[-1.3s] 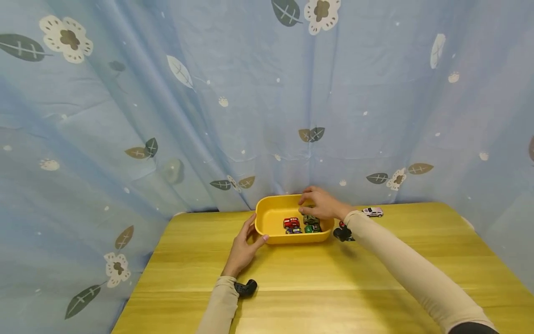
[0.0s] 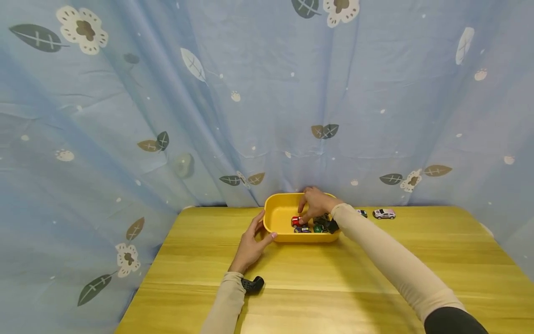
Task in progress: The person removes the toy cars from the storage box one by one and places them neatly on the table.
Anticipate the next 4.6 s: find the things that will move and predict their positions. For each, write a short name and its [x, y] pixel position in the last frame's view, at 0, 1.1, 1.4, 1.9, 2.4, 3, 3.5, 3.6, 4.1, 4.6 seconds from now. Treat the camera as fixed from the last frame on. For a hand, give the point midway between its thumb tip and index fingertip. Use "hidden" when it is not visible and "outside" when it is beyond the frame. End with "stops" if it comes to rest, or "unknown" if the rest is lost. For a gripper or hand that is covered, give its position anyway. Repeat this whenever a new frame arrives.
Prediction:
red toy car: [299, 221] [298, 217] [296, 208] [327, 200] [380, 207] [391, 222] stops
right hand: [296, 219] [296, 217] [295, 208] [325, 199] [377, 209] [389, 221] [388, 222] [388, 223] [387, 221] [352, 207]

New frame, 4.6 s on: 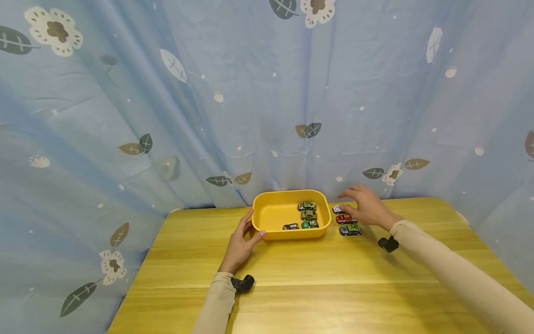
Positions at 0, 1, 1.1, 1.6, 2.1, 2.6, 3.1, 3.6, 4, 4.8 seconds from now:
blue toy car: [290, 226] [290, 226] [290, 226] [289, 227] [290, 227] [294, 215] [319, 204] [353, 199] [376, 217] [379, 229]
right hand: [337, 203] [288, 223] [288, 224] [290, 226] [291, 228] [291, 217] [318, 205] [352, 201] [377, 218] [378, 230]

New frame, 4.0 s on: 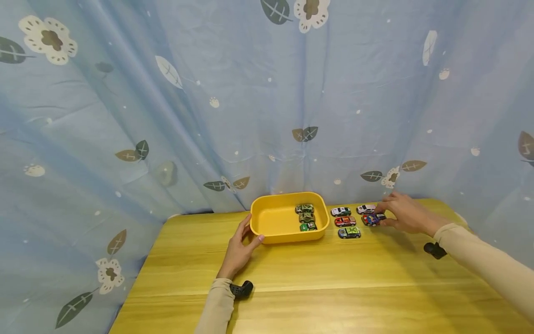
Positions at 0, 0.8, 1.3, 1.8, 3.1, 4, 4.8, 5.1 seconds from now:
blue toy car: [373, 219] [377, 231] stops
green camouflage toy car: [304, 208] [304, 208] [304, 208] [304, 208] [304, 208] [303, 209] [304, 198] [332, 198]
right hand: [375, 220] [376, 232] [369, 225] [332, 207] [307, 205] [303, 208] [308, 198] [336, 196]

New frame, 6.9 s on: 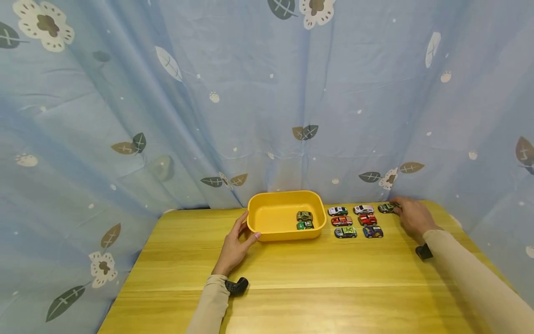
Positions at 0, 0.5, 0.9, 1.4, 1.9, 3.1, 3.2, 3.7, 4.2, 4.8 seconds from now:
olive camouflage toy car: [305, 216] [305, 216] [305, 216] [305, 216] [303, 216] [313, 199] [321, 197] [378, 201] [400, 218] [394, 220]
right hand: [391, 205] [381, 189] [317, 201] [302, 211] [302, 213] [313, 197] [321, 195] [377, 199] [400, 216] [395, 217]

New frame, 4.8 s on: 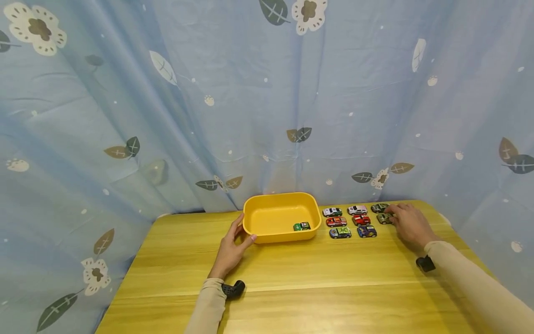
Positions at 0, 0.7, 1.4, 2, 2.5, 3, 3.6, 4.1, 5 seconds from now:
bright green and white toy car: [301, 226] [301, 226] [301, 226] [299, 226] [299, 227] [297, 225] [295, 214] [336, 205] [393, 228]
right hand: [386, 215] [385, 207] [305, 204] [293, 221] [298, 227] [295, 227] [293, 215] [333, 206] [390, 228]

